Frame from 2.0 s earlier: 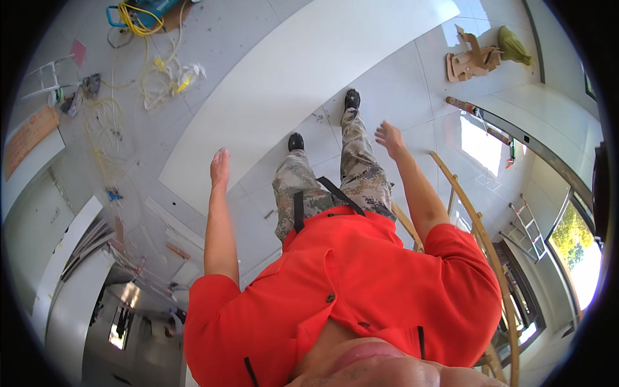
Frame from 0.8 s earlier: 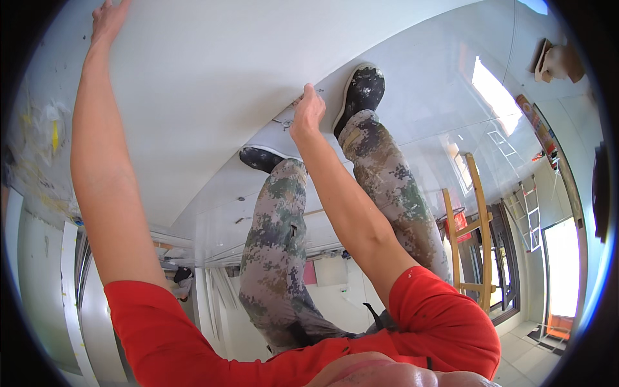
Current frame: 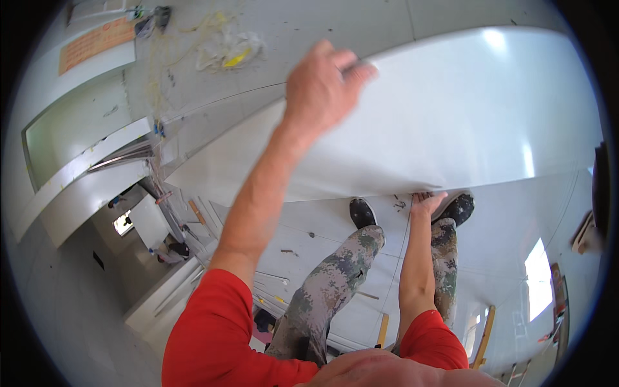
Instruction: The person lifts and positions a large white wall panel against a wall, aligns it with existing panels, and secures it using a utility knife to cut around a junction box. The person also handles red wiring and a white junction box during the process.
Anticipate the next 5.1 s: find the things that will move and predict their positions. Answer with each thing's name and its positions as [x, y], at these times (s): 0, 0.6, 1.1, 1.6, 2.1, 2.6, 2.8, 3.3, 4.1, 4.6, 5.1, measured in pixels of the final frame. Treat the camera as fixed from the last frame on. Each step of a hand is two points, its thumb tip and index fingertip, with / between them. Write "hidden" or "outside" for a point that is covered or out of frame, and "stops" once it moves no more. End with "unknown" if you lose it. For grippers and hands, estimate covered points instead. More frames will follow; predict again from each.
large white wall panel: [387, 131] outside hidden hidden hidden hidden hidden hidden hidden hidden hidden
left hand: [372, 76]/[345, 73] outside unknown
right hand: [447, 193]/[428, 184] [440, 239]/[422, 222] [513, 316]/[479, 281] unknown

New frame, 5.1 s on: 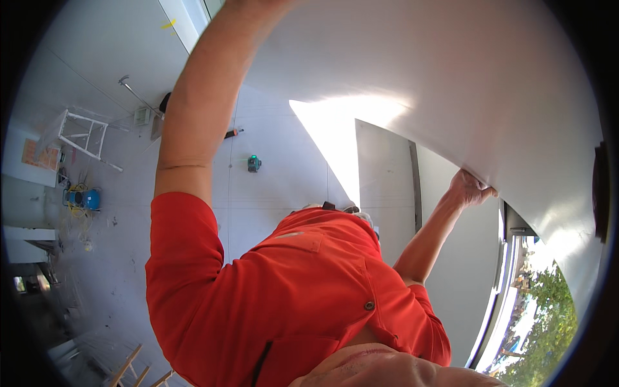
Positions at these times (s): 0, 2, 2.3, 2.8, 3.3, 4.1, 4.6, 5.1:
large white wall panel: [445, 77] [522, 100] [489, 87] [459, 75] [442, 59] [445, 49] [444, 40] [449, 45]
right hand: [504, 188]/[499, 167] [495, 217]/[506, 205] [498, 214]/[503, 212] [503, 192]/[507, 195] [495, 143]/[499, 148] [489, 101]/[488, 103] [490, 76]/[491, 80] [503, 81]/[511, 92]

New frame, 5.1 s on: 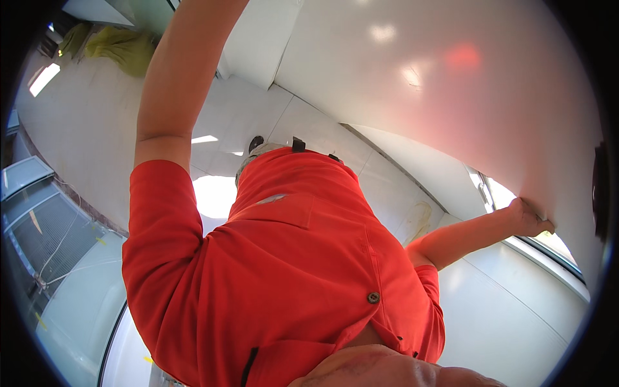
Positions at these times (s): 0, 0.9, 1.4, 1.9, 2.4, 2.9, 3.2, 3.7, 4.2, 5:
large white wall panel: [455, 68] hidden hidden hidden hidden [589, 141] [593, 168] [573, 214] [574, 180] [573, 187]
right hand: [557, 228]/[559, 206] [558, 172]/[553, 153] [559, 171]/[551, 155] [558, 161]/[548, 148] [545, 180]/[536, 172] [539, 229]/[527, 222] [535, 248]/[524, 237] [512, 268]/[502, 257] [514, 257]/[506, 244] [521, 249]/[509, 238]

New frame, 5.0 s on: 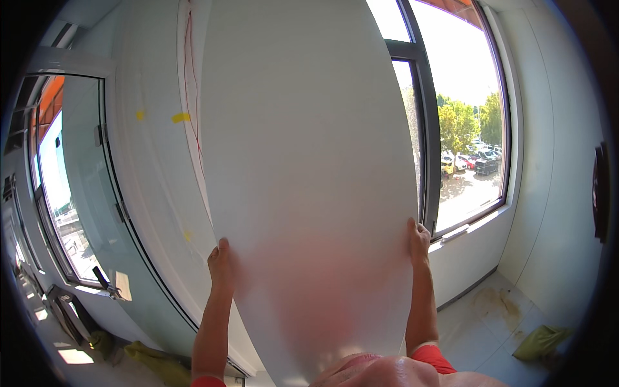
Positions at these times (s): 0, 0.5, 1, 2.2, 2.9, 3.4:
large white wall panel: [311, 208] [347, 202] [335, 199] [320, 190] [306, 229] [313, 244]
left hand: [223, 238]/[231, 251] [258, 223]/[256, 241] [258, 220]/[261, 234] [235, 215]/[239, 229] [231, 209]/[236, 213] [225, 203]/[231, 206]
right hand: [413, 217]/[408, 230] [435, 211]/[429, 221] [417, 209]/[414, 221] [400, 195]/[397, 206] [379, 182]/[379, 188] [389, 190]/[393, 181]

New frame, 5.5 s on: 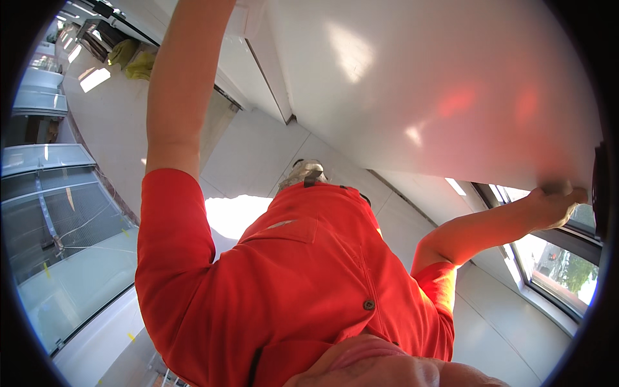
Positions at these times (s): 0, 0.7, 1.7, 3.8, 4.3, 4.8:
large white wall panel: [435, 63] hidden hidden [415, 67] [407, 65] [415, 12]
right hand: [585, 190]/[572, 178] [570, 162]/[556, 143] [523, 153]/[513, 142] [530, 145]/[520, 136] [525, 141]/[520, 138] [521, 146]/[517, 144]

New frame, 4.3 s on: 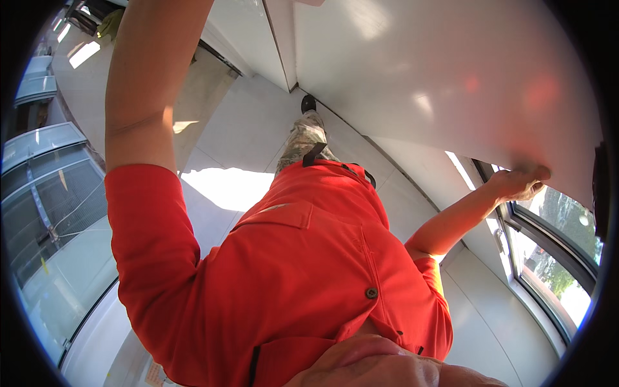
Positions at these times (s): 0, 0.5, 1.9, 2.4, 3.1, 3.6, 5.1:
large white wall panel: [445, 58] [487, 20] hidden hidden hidden hidden hidden
right hand: [550, 173]/[544, 162] [546, 176]/[539, 166] [522, 152]/[534, 149] [537, 166]/[535, 151] [538, 167]/[529, 153] [537, 169]/[528, 155] [542, 180]/[530, 159]

